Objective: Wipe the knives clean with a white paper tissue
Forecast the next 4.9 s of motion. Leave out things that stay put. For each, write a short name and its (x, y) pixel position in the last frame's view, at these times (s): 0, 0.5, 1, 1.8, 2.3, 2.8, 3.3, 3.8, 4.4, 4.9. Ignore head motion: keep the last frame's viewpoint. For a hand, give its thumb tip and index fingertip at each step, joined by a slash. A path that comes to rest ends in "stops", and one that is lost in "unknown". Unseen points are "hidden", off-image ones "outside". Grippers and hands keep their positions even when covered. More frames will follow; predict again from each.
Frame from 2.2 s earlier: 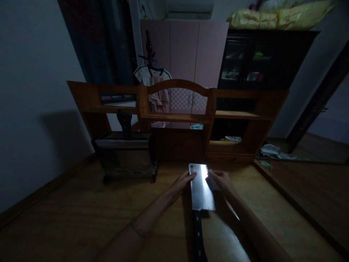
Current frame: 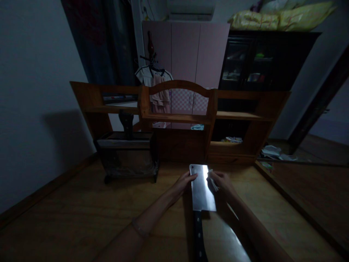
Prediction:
white paper tissue: (213, 180) (211, 180) (203, 176) (190, 170) (201, 170) (189, 171) (200, 173) (189, 171) (200, 170) (204, 172)
left hand: (198, 175)/(201, 172) (198, 175)/(200, 172) (198, 175)/(200, 172) (201, 189)/(202, 177) (202, 187)/(202, 176) stops

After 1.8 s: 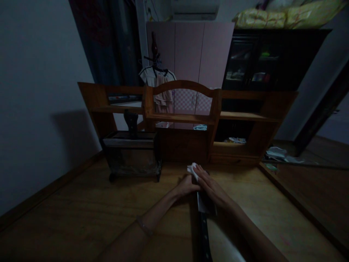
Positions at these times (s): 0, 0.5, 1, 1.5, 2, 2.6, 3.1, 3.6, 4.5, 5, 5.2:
white paper tissue: (193, 170) (203, 170) (192, 171) (202, 173) (192, 171) (202, 170) (206, 172) (207, 168) (200, 172) stops
right hand: (201, 180)/(196, 168) (206, 177)/(204, 168) (200, 181)/(194, 169) (208, 179)/(202, 169) (199, 180)/(194, 169) (206, 178)/(202, 169) (220, 170)/(207, 167) (212, 174)/(208, 166) (197, 188)/(194, 173) (201, 188)/(200, 172) (201, 188)/(200, 172)

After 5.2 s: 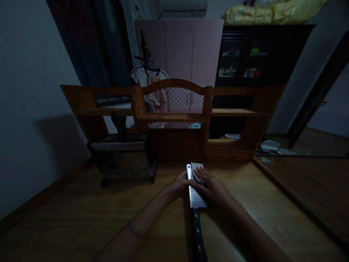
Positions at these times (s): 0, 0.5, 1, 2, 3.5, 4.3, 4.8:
white paper tissue: (197, 171) (197, 170) (201, 162) (204, 170) (205, 174) stops
right hand: (196, 186)/(195, 171) (199, 183)/(195, 171) (205, 176)/(200, 165) (207, 174)/(202, 176) (207, 171)/(207, 173) (208, 171)/(209, 174) (207, 173)/(204, 171)

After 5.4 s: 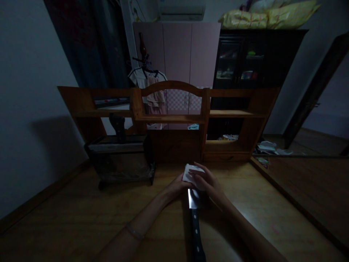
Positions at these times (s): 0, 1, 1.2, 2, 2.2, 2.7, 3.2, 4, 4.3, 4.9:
white paper tissue: (191, 173) (203, 173) (205, 174) (195, 177) (198, 178) stops
right hand: (199, 177)/(194, 165) (206, 174)/(203, 166) (210, 172)/(205, 164) (198, 180)/(193, 171) (200, 177)/(197, 172) (202, 175)/(199, 174) stops

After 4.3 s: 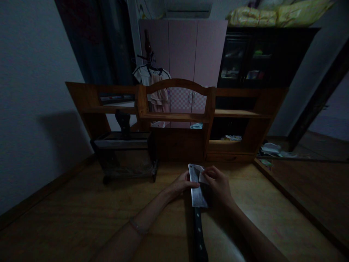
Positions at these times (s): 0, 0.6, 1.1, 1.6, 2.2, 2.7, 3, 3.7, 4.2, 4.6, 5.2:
white paper tissue: (202, 177) (203, 177) (202, 177) (202, 177) (202, 177) (202, 177) (203, 177) (198, 170) (202, 167) (208, 179) (207, 174)
left hand: (200, 187)/(200, 173) (200, 186)/(201, 173) (200, 186)/(200, 173) (200, 186)/(200, 173) (200, 186)/(200, 173) (200, 186)/(200, 173) (200, 186)/(200, 173) (198, 187)/(200, 174) (198, 183)/(198, 170) (198, 184)/(199, 170) (193, 168)/(200, 170)
right hand: (205, 174)/(205, 174) (206, 174)/(205, 174) (206, 174)/(205, 173) (205, 173)/(205, 173) (205, 174)/(204, 173) (205, 174)/(205, 174) (204, 174)/(205, 174) (197, 182)/(190, 172) (205, 172)/(204, 163) (205, 174)/(203, 177) (205, 173)/(203, 175)

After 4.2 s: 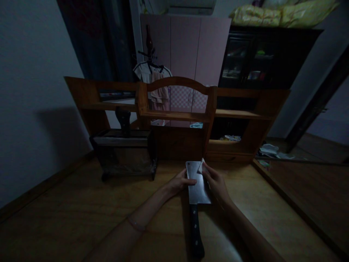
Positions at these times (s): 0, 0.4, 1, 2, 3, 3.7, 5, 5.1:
white paper tissue: (201, 167) (207, 179) (206, 174) (194, 174) (191, 173) (193, 179) (194, 173) (195, 173)
left hand: (196, 183)/(197, 169) (197, 183)/(198, 170) (192, 168)/(199, 169) (182, 162)/(196, 165) stops
right hand: (204, 172)/(204, 163) (204, 173)/(202, 176) (204, 172)/(202, 174) (196, 181)/(193, 170) (192, 185)/(188, 172) (197, 178)/(191, 172) (195, 180)/(193, 170) (197, 179)/(194, 170)

